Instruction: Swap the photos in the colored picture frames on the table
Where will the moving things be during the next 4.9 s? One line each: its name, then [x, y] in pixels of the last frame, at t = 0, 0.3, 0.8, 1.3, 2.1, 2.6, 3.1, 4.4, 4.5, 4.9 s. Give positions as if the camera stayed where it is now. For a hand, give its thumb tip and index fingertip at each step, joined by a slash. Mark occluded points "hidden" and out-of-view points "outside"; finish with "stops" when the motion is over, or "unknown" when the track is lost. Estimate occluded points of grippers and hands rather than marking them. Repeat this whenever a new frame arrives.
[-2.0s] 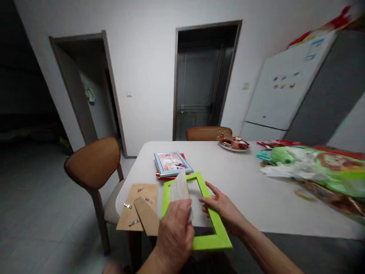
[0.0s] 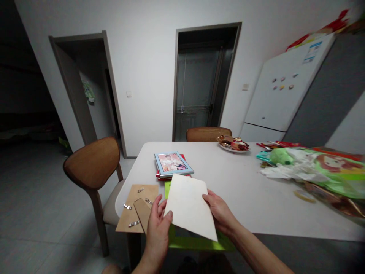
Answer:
photo of woman in yellow dress: [189, 205] [195, 210] [193, 207] [191, 208] [189, 210] [189, 210] hidden hidden hidden hidden
brown backing board with stand: [139, 208] [139, 208] [139, 208] [139, 208] [139, 208] [142, 203] [190, 212] [193, 209] stops
left hand: [171, 211]/[164, 196] [184, 245]/[183, 219] [184, 250]/[189, 230] [185, 248]/[189, 229] [136, 240]/[141, 214] [132, 226]/[133, 210] [181, 239]/[184, 224] [187, 244]/[185, 222] [187, 244]/[185, 221] [188, 244]/[186, 224]
right hand: [202, 196]/[194, 188] [204, 200]/[195, 190] [202, 194]/[198, 185] [196, 201]/[195, 191] [187, 205]/[187, 195] [150, 224]/[146, 207] [207, 229]/[198, 217] [206, 206]/[201, 206] [205, 207]/[201, 204] [195, 237]/[188, 232]

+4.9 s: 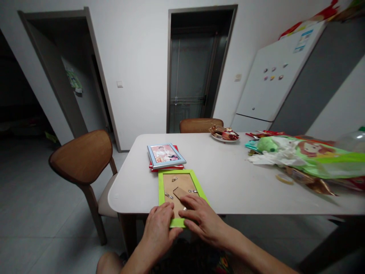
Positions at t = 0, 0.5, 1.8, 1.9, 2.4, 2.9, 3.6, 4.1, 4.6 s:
lime green picture frame: [182, 196] [182, 196] [180, 197] [181, 197] [183, 201] [196, 187] [228, 179] [221, 178] [223, 180]
photo of woman in yellow dress: hidden hidden hidden hidden hidden hidden [228, 179] [220, 178] [223, 178]
brown backing board with stand: [182, 195] [181, 193] [179, 196] [180, 196] [182, 200] [195, 186] hidden hidden hidden
left hand: [178, 228]/[177, 211] [177, 229]/[176, 207] [177, 232]/[175, 210] [177, 232]/[174, 209] [181, 238]/[180, 217] [195, 220]/[196, 206] [219, 200]/[210, 182] [201, 194]/[197, 180] [154, 162]/[155, 163]
right hand: [185, 222]/[179, 218] [175, 201]/[169, 199] [173, 176]/[173, 179] [173, 175]/[174, 177] [184, 169]/[184, 174] [202, 191]/[194, 190] [239, 175]/[236, 170] [227, 171]/[226, 166] [169, 171]/[165, 160]

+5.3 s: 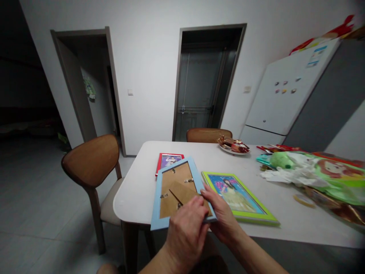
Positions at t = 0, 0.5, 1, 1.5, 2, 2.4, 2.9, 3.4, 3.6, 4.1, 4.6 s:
light blue picture frame: [180, 194] [186, 213] [182, 214] [183, 215] [182, 214] [181, 213] [182, 212] [180, 211] [180, 210] [183, 214] [182, 210]
brown backing board with stand: [179, 192] [188, 213] [183, 213] [182, 214] [181, 213] [179, 209] [180, 210] [179, 209] [179, 209] [178, 203] [138, 202]
left hand: [206, 222]/[210, 209] [183, 258]/[184, 231] [177, 254]/[180, 240] [176, 255]/[180, 241] [176, 253]/[181, 237] [175, 251]/[181, 237] [176, 249]/[181, 230] [175, 249]/[179, 228] [176, 250]/[179, 232] [170, 221]/[167, 204] [129, 203]/[127, 195]

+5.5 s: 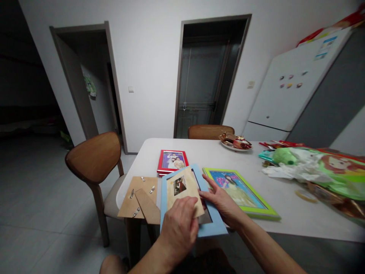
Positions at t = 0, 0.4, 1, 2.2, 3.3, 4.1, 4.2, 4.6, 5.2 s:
pink photo of person in white: [184, 194] [157, 195] [159, 200] [193, 203] [189, 204] hidden hidden hidden hidden
brown backing board with stand: [141, 198] [141, 198] [141, 198] [141, 198] [141, 195] [189, 204] stops
left hand: [193, 218]/[197, 197] [146, 207]/[144, 196] [148, 219]/[147, 209] [174, 223]/[172, 204] [132, 216]/[131, 201] [183, 232]/[183, 213] [182, 230]/[183, 215] [186, 243]/[183, 222] [185, 241]/[183, 227]
right hand: [199, 191]/[202, 175] [206, 199]/[205, 186] [200, 201]/[197, 191] [203, 194]/[197, 183] [146, 220]/[149, 199] [210, 226]/[201, 213] [209, 226]/[200, 212] [202, 208]/[195, 200] [199, 200]/[196, 199]

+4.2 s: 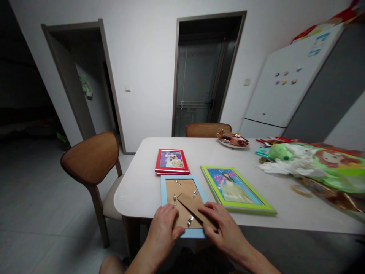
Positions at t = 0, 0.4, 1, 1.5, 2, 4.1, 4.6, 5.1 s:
light blue picture frame: [185, 204] [185, 202] [186, 203] [184, 203] [183, 203] [194, 189] [223, 169] [239, 184]
pink photo of person in white: hidden hidden hidden hidden hidden hidden [222, 167] [239, 182]
brown backing board with stand: [185, 202] [186, 201] [186, 203] [182, 199] [180, 201] [205, 187] hidden hidden
left hand: [180, 228]/[180, 213] [183, 241]/[181, 221] [183, 239]/[181, 225] [181, 239]/[179, 217] [182, 242]/[179, 225] [188, 222]/[190, 210] [217, 193]/[208, 183] [232, 220]/[226, 202]
right hand: [206, 223]/[197, 210] [200, 206]/[193, 198] [196, 198]/[193, 196] [176, 207]/[171, 205] [186, 214]/[179, 217] unknown

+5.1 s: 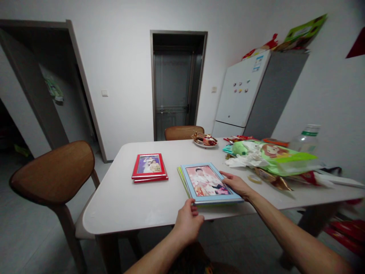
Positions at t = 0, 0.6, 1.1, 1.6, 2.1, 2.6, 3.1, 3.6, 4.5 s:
red picture frame with purple photo: [149, 165] [149, 165] [147, 176] [155, 190] [155, 211] stops
left hand: [202, 218]/[197, 201] [165, 198]/[162, 191] [145, 189]/[146, 189] [146, 223]/[148, 202] [158, 242]/[166, 231] [141, 247]/[147, 233] [142, 248]/[147, 222] [141, 248]/[148, 224] [143, 250]/[148, 223]
right hand: [222, 181]/[219, 172] [180, 179]/[176, 172] [153, 193]/[152, 189] [171, 169]/[170, 163] [172, 204]/[167, 191] [170, 201]/[166, 199] [165, 195]/[165, 193] [152, 227]/[149, 229] [150, 191]/[151, 191]

